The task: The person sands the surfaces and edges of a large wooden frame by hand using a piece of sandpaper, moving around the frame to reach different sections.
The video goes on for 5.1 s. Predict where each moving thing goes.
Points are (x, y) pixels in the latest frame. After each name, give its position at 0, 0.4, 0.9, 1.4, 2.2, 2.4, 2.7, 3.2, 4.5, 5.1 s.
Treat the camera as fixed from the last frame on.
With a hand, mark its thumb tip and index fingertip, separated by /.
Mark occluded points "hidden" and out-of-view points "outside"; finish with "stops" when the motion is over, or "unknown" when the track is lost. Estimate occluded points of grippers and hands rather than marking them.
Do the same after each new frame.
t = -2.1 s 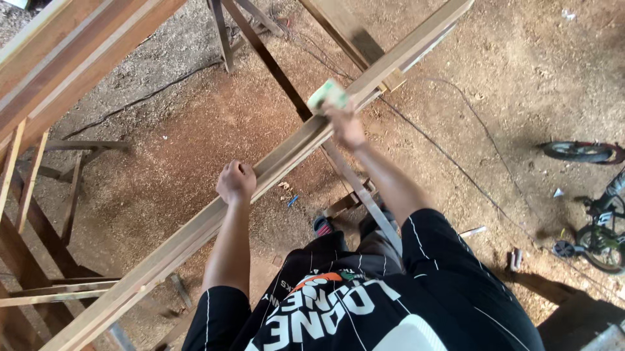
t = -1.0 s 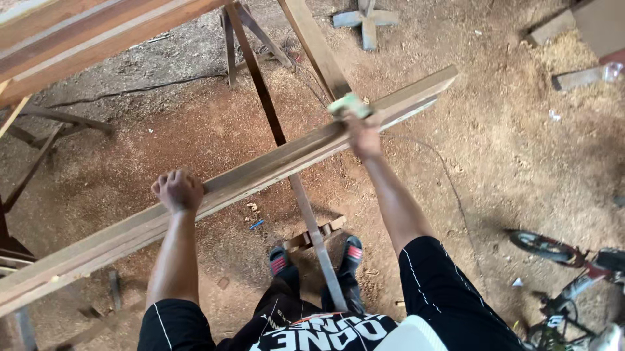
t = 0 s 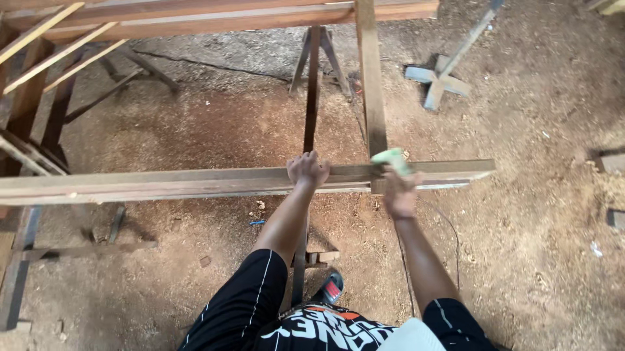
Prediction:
green-backed brown sandpaper: (392, 161) (424, 158) (410, 155) (383, 161) (426, 166) (434, 162) (392, 172) (399, 170) (428, 176) (432, 172)
left hand: (326, 162)/(314, 159) (328, 156)/(315, 151) (318, 154)/(311, 158) (315, 159)/(309, 160) (306, 166)/(304, 171) (305, 165)/(303, 170) (306, 168)/(305, 172) (315, 167)/(311, 172) (356, 168)/(327, 155) (351, 163)/(333, 154)
right hand: (391, 179)/(390, 170) (416, 172)/(416, 166) (409, 169)/(408, 160) (385, 176)/(384, 173) (431, 173)/(427, 182) (433, 170)/(427, 178) (399, 182)/(394, 185) (402, 185)/(397, 183) (434, 186)/(425, 191) (443, 183)/(436, 186)

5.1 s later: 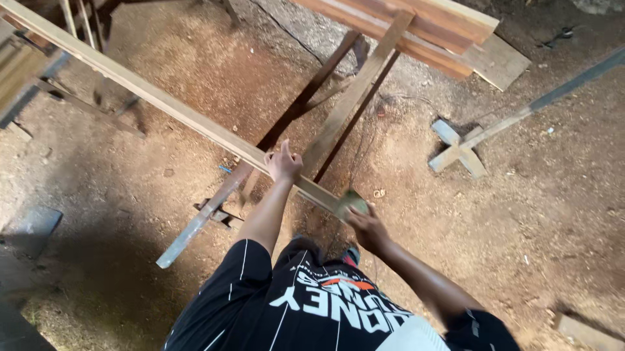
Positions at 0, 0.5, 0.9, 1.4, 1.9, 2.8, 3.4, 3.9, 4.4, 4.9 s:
green-backed brown sandpaper: (352, 206) (385, 225) (373, 208) (396, 219) (454, 193) (497, 63) (487, 2) (463, 18) (453, 27) (452, 18)
left hand: (295, 156)/(287, 140) (312, 159)/(309, 145) (314, 155)/(313, 150) (378, 195)/(374, 170) (442, 187)/(444, 182) (480, 73)/(485, 51) (474, 16)/outside (428, 27)/(419, 19) (427, 33)/(408, 25) (418, 56)/(393, 54)
right hand: (353, 220)/(347, 219) (391, 241)/(380, 234) (377, 225)/(371, 221) (413, 217)/(410, 214) (480, 188)/(471, 184) (513, 70)/(508, 62) outside (467, 20)/(456, 22) (458, 38)/(448, 35) (459, 32)/(451, 28)

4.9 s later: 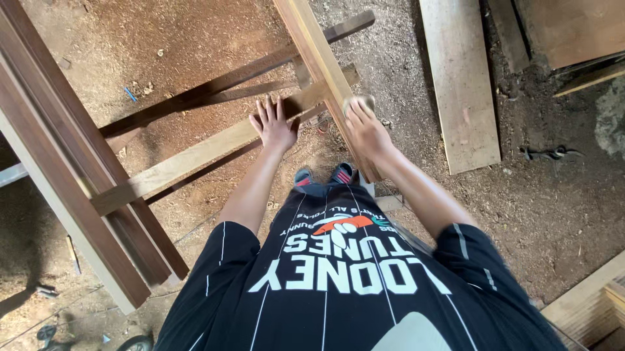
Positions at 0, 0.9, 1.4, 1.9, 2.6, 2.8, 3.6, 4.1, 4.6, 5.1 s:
green-backed brown sandpaper: (358, 106) (380, 145) (380, 146) (371, 125) (373, 133) (375, 120) (353, 82) (343, 62) (334, 52) (333, 57)
left hand: (300, 118)/(278, 94) (293, 129)/(283, 89) (289, 129)/(281, 87) (296, 128)/(281, 89) (290, 133)/(281, 92) (297, 131)/(283, 93) (307, 130)/(282, 93) (310, 123)/(291, 101) (377, 147)/(340, 122) (377, 149)/(338, 122)
right hand: (351, 130)/(350, 117) (369, 166)/(370, 153) (368, 168)/(369, 155) (359, 148)/(362, 133) (358, 149)/(358, 135) (360, 140)/(357, 125) (347, 104)/(344, 88) (342, 91)/(335, 81) (336, 71)/(327, 64) (335, 82)/(326, 69)

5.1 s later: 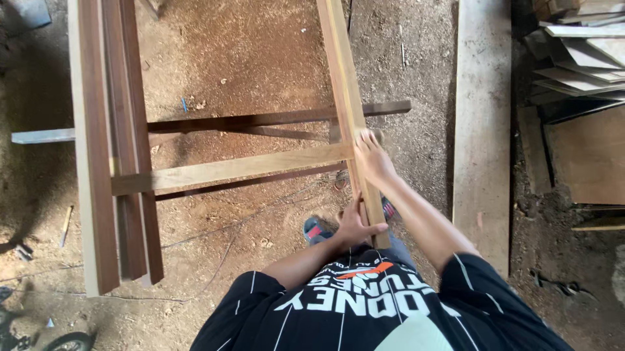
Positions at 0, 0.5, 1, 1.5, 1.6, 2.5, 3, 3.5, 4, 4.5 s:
green-backed brown sandpaper: (367, 137) (369, 124) (368, 118) (368, 105) (362, 91) (375, 97) (378, 88) (384, 76) (377, 57) (342, 21)
left hand: (385, 229)/(356, 192) (397, 213)/(367, 189) (402, 194)/(379, 172) (404, 194)/(384, 174) (405, 194)/(385, 174) (414, 213)/(391, 193) (406, 219)/(388, 202) (397, 224)/(390, 205) (408, 206)/(386, 195) (338, 75)/(324, 75)
right hand: (363, 158)/(358, 144) (365, 143)/(359, 128) (367, 129)/(365, 129) (368, 120)/(363, 115) (361, 107)/(356, 101) (376, 108)/(375, 105) (378, 96)/(372, 92) (383, 73)/(386, 81) (374, 61)/(379, 67) (342, 22)/(341, 12)

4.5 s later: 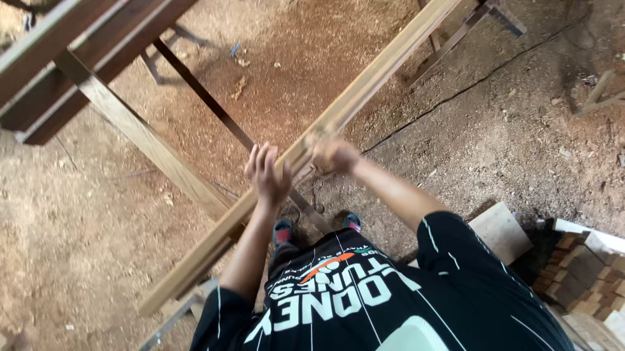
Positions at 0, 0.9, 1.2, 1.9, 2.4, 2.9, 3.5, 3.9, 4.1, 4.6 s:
green-backed brown sandpaper: (320, 137) (328, 103) (356, 82) (348, 78) (376, 77) (409, 85) (344, 120) (357, 102) (335, 140) (336, 117)
left hand: (283, 163)/(273, 152) (280, 124)/(271, 139) (282, 122)/(275, 140) (280, 124)/(271, 130) (261, 157)/(253, 169) (255, 169)/(242, 176) (250, 171)/(238, 175) (248, 185)/(236, 188) (254, 195)/(245, 201) (262, 162)/(262, 163)
right hand: (317, 137)/(327, 131) (320, 105)/(328, 114) (341, 84)/(336, 95) (338, 79)/(343, 96) (360, 78)/(361, 96) (392, 90)/(395, 87) (343, 123)/(338, 129) (346, 110)/(353, 122) (333, 137)/(334, 144) (331, 128)/(333, 131)

